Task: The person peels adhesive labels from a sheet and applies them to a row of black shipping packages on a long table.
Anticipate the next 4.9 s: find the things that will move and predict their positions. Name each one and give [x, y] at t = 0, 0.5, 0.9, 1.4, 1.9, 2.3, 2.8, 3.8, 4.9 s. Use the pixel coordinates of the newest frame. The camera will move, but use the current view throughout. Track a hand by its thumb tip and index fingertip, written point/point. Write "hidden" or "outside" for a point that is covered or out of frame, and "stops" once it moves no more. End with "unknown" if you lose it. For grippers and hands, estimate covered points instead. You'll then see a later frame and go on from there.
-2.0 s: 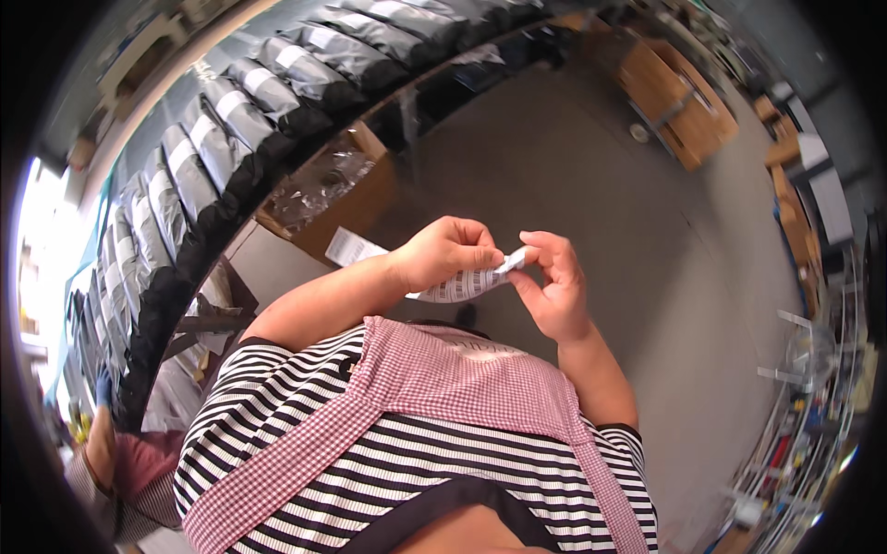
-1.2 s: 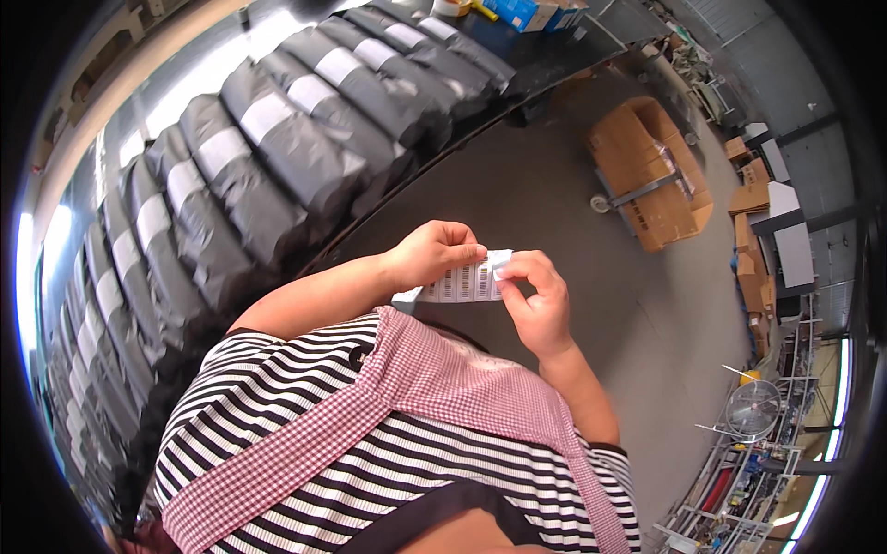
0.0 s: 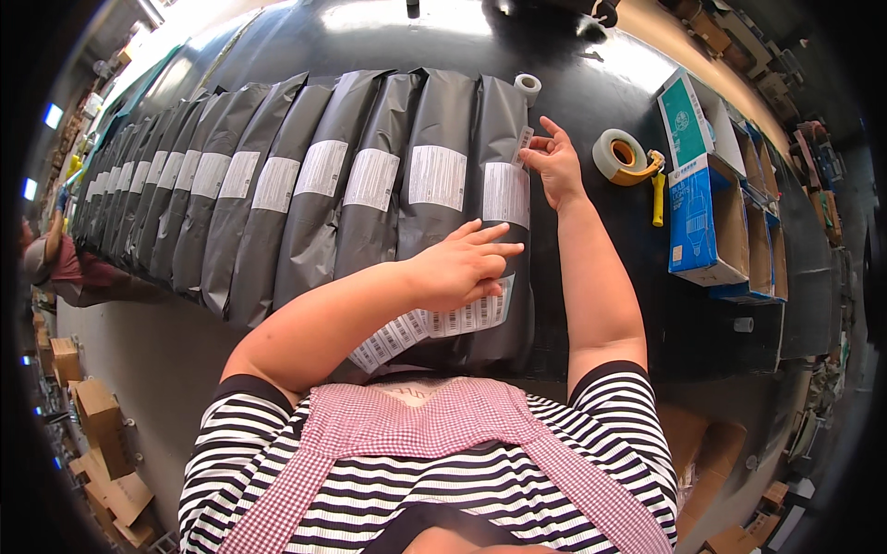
strip of barcode labels on blue backing: [430, 321] [433, 317] [435, 318] [438, 317] [436, 320] [433, 307] [399, 331] [393, 295] [397, 298]
small barcode sticker: hidden hidden hidden hidden hidden hidden [437, 267] [450, 126] [450, 135]
left hand: [494, 291]/[480, 281] [482, 288]/[469, 278] [482, 287]/[467, 278] [482, 286]/[466, 279] [481, 287]/[465, 280] [478, 265]/[468, 264] [427, 268]/[421, 264] [451, 251]/[434, 241] [448, 254]/[430, 244]
right hand: [521, 151]/[540, 121] [508, 151]/[524, 120] [509, 152]/[522, 122] [504, 154]/[518, 124] [498, 162]/[520, 120] [512, 119]/[538, 105] [438, 286]/[437, 247] [448, 132]/[451, 127] [454, 112]/[476, 99]

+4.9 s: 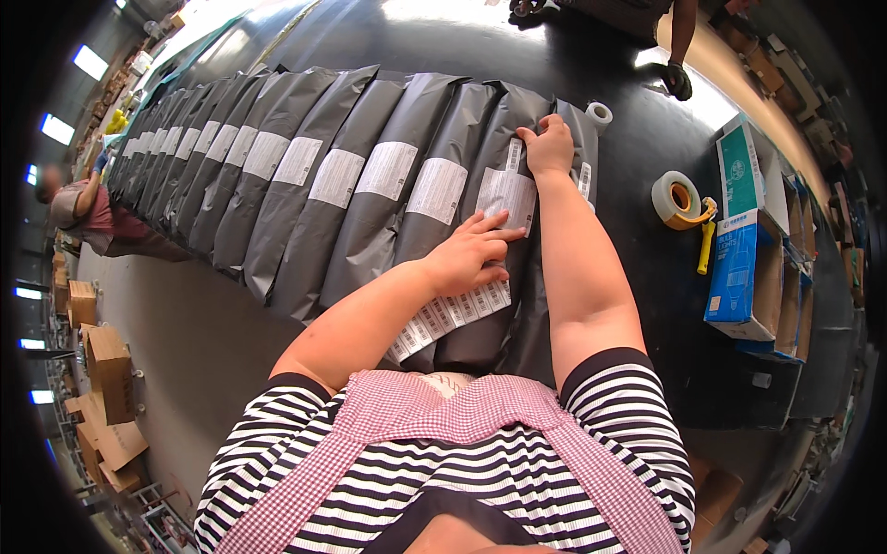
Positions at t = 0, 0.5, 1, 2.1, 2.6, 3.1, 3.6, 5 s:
strip of barcode labels on blue backing: [446, 313] [414, 318] [373, 315] [313, 344] [293, 324] [310, 318] [302, 364] [321, 195]
small barcode sticker: hidden [463, 264] [413, 257] [465, 141] [448, 143] stops
small barcode sticker: hidden hidden hidden hidden hidden [298, 282] [299, 341] [408, 130]
left hand: [502, 277]/[486, 264] [459, 263]/[452, 259] [383, 282]/[372, 288] [316, 324]/[312, 328] [286, 296]/[285, 304] [304, 293]/[304, 286] [290, 347]/[288, 350] [370, 250]/[362, 240]
right hand: [521, 132]/[543, 122] [463, 284]/[473, 271] [420, 261]/[423, 259] [459, 146]/[484, 121] [328, 222]/[335, 220] [313, 288]/[318, 282] [302, 332]/[306, 328] [417, 133]/[423, 127]

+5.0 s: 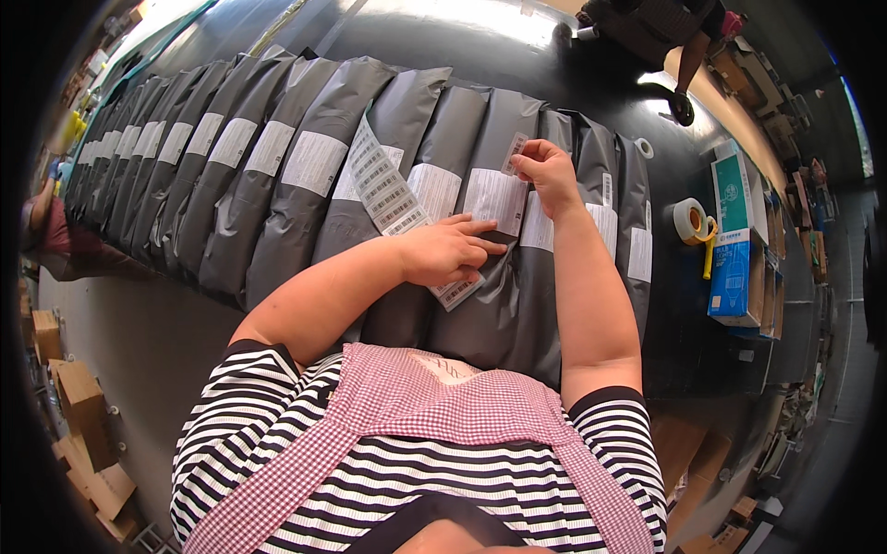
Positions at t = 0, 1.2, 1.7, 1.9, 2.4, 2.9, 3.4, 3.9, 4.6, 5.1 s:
strip of barcode labels on blue backing: [403, 215] [396, 223] [348, 222] [337, 219] [335, 232] [333, 231] [317, 223] [325, 210] [316, 222] [314, 222]
small barcode sticker: hidden hidden [423, 203] [422, 180] [446, 146] [447, 150] [433, 140] stops
small barcode sticker: hidden hidden hidden hidden hidden hidden [369, 194] [372, 152] [394, 128] [398, 132]
left hand: [473, 280]/[461, 268] [476, 253]/[462, 246] [415, 211]/[402, 206] [401, 214]/[383, 208] [409, 265]/[396, 251] [408, 266]/[394, 251] [369, 202]/[352, 199] [349, 190]/[334, 187] [360, 235]/[346, 225] [361, 235]/[346, 226]
right hand: [513, 155]/[516, 148] [503, 130]/[523, 121] [426, 220]/[433, 206] [431, 178]/[432, 177] [445, 151]/[451, 147] [450, 140]/[482, 118] [368, 212]/[379, 203] [375, 148]/[380, 149] [396, 131]/[405, 125] [400, 116]/[429, 97]

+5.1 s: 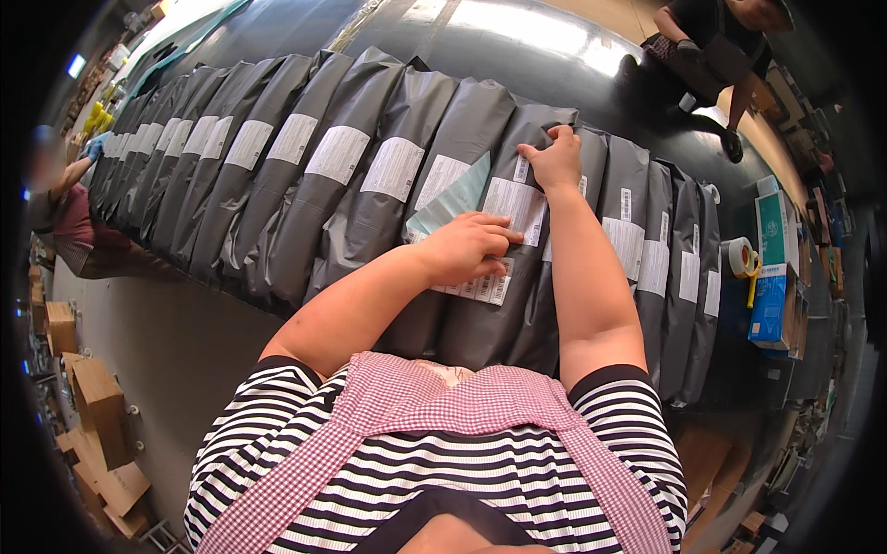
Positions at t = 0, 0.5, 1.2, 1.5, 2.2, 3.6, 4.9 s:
strip of barcode labels on blue backing: [448, 256] [451, 238] [270, 182] [340, 216] [338, 216] [293, 205] [316, 192]
small barcode sticker: hidden [480, 216] [485, 147] [484, 150] [483, 155] [475, 146] [475, 146]
small barcode sticker: hidden hidden hidden hidden hidden [385, 188] [433, 137]
left hand: [501, 274]/[484, 263] [470, 220]/[450, 219] [298, 188]/[287, 185] [420, 254]/[406, 243] [418, 252]/[405, 244] [360, 183]/[351, 182] [386, 232]/[373, 223]
right hand: [523, 149]/[550, 134] [475, 232]/[477, 221] [482, 151]/[486, 147] [480, 154]/[484, 149] [486, 132]/[508, 127] [382, 191]/[389, 194] [435, 115]/[465, 100]

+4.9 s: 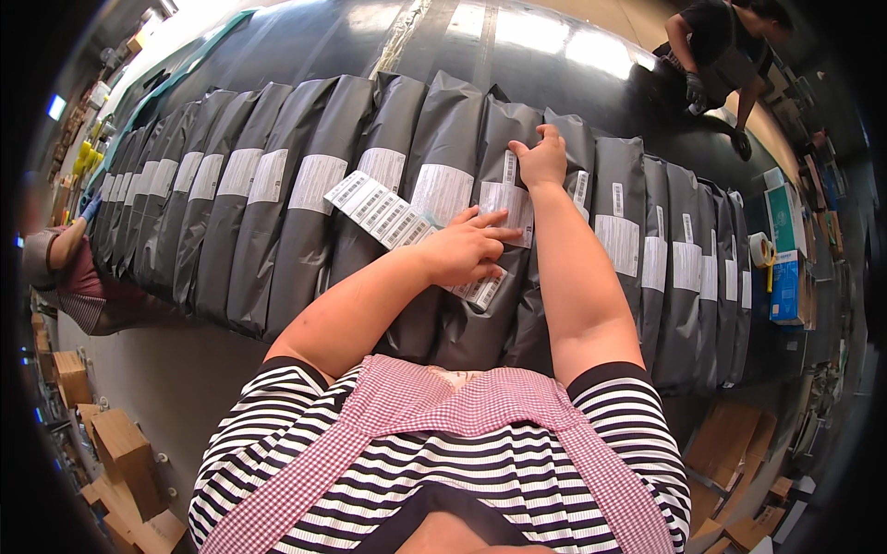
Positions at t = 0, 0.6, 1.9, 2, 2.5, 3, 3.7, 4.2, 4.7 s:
strip of barcode labels on blue backing: [410, 235] [385, 257] [355, 244] [355, 244] [356, 243] [340, 228] [337, 229] [339, 240] [339, 241]
small barcode sticker: hidden [478, 230] [465, 151] [463, 150] [457, 152] [446, 145] stops
small barcode sticker: hidden hidden hidden hidden hidden hidden [377, 205] [406, 130] [404, 133]
left hand: [497, 275]/[480, 265] [466, 236]/[453, 229] [437, 273]/[424, 260] [437, 273]/[426, 260] [437, 274]/[422, 262] [413, 217]/[402, 215] [362, 216]/[359, 206] [384, 245]/[372, 235] [383, 249]/[370, 241]
right hand: [513, 146]/[540, 130] [481, 248]/[486, 229] [457, 156]/[454, 149] [456, 157]/[453, 148] [453, 160]/[471, 112] [437, 169]/[447, 161] [381, 216]/[390, 213] [402, 135]/[408, 127] [401, 138]/[406, 130]

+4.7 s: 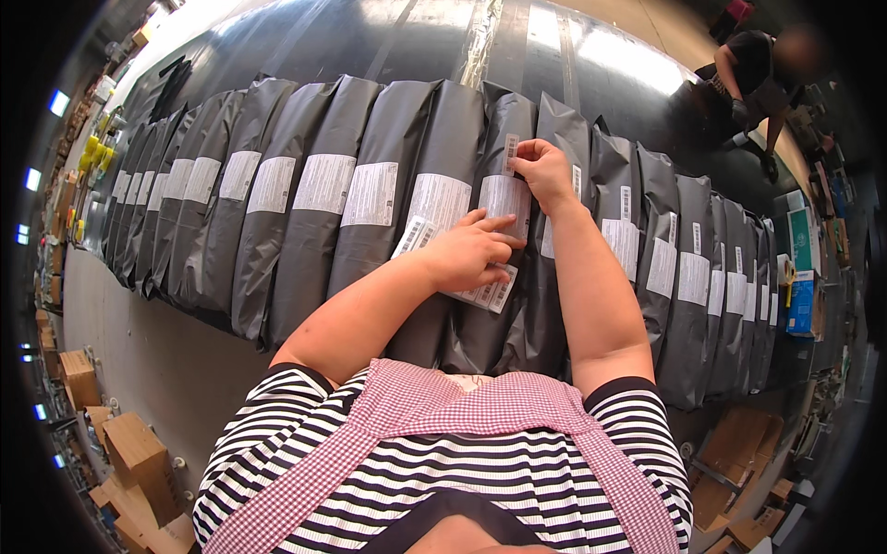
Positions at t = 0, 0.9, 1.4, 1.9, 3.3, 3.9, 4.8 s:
strip of barcode labels on blue backing: [450, 269] [448, 268] [451, 268] [451, 268] [452, 270] [456, 259] [378, 293]
small barcode sticker: [510, 154] [530, 128] [513, 154] [513, 155] stops
left hand: [502, 279]/[486, 270] [503, 281]/[493, 271] [505, 281]/[493, 271] [505, 281]/[495, 271] [505, 282]/[495, 271] [492, 241]/[477, 236] [441, 261]/[418, 256]
right hand: [508, 159]/[511, 151] [533, 134]/[536, 131] [512, 160]/[515, 155] [511, 160]/[514, 152] [505, 162]/[529, 127] [513, 206]/[511, 195] [481, 181]/[483, 182]

